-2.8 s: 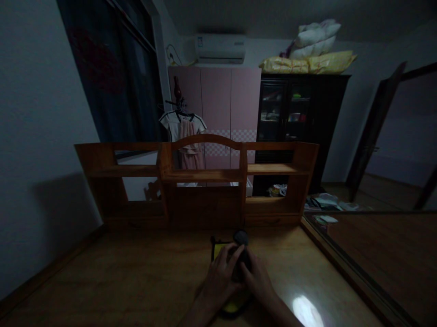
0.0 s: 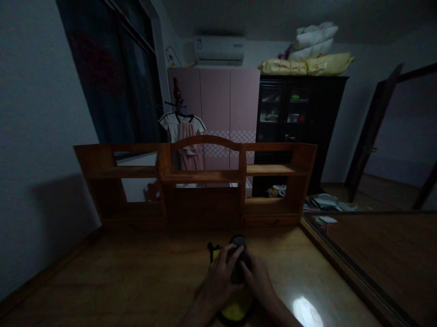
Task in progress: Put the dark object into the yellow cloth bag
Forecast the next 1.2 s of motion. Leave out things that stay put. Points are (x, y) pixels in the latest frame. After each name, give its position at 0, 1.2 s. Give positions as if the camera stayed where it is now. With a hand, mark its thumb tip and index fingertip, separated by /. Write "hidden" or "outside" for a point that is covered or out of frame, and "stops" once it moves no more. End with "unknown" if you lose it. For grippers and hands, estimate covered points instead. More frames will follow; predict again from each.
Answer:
yellow and dark grey cloth bag: (232, 267) (227, 256)

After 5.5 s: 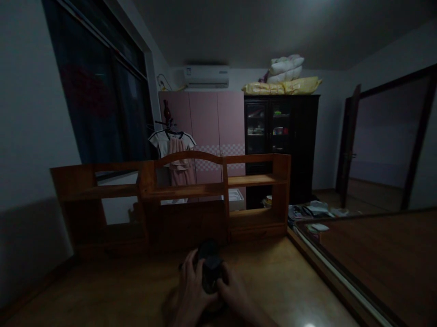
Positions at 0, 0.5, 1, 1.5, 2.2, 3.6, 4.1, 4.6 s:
yellow and dark grey cloth bag: (208, 268) (204, 277) (200, 286) (199, 304) (198, 277) (201, 292) outside (194, 318)

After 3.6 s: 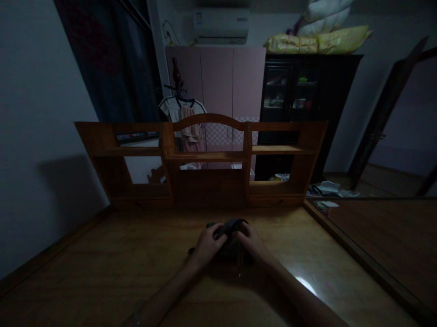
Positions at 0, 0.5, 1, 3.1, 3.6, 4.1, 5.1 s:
yellow and dark grey cloth bag: (227, 238) (227, 262) (223, 255) (224, 254) (221, 252) (228, 250) (228, 255)
left hand: (227, 236)/(230, 228) (229, 235)/(233, 237) (221, 235)/(227, 232) (212, 214)/(230, 222) (223, 224)/(222, 217) (222, 240)/(231, 219) (221, 231)/(225, 226)
right hand: (235, 232)/(232, 227) (236, 228)/(233, 234) (227, 235)/(227, 236) (240, 223)/(235, 220) (231, 235)/(231, 222) (232, 238)/(233, 220) (229, 239)/(229, 223)

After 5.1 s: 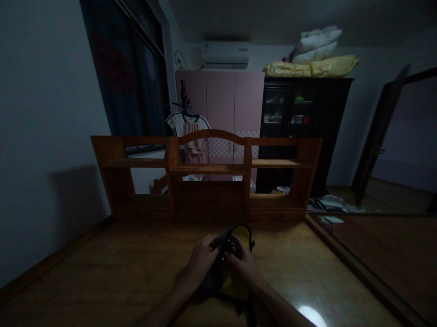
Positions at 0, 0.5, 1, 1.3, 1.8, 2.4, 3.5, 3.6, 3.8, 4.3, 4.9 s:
yellow and dark grey cloth bag: (227, 271) (228, 270) (227, 270) (228, 269) (229, 261) (226, 265) (232, 258) (232, 258) (228, 264) (231, 261) (230, 266)

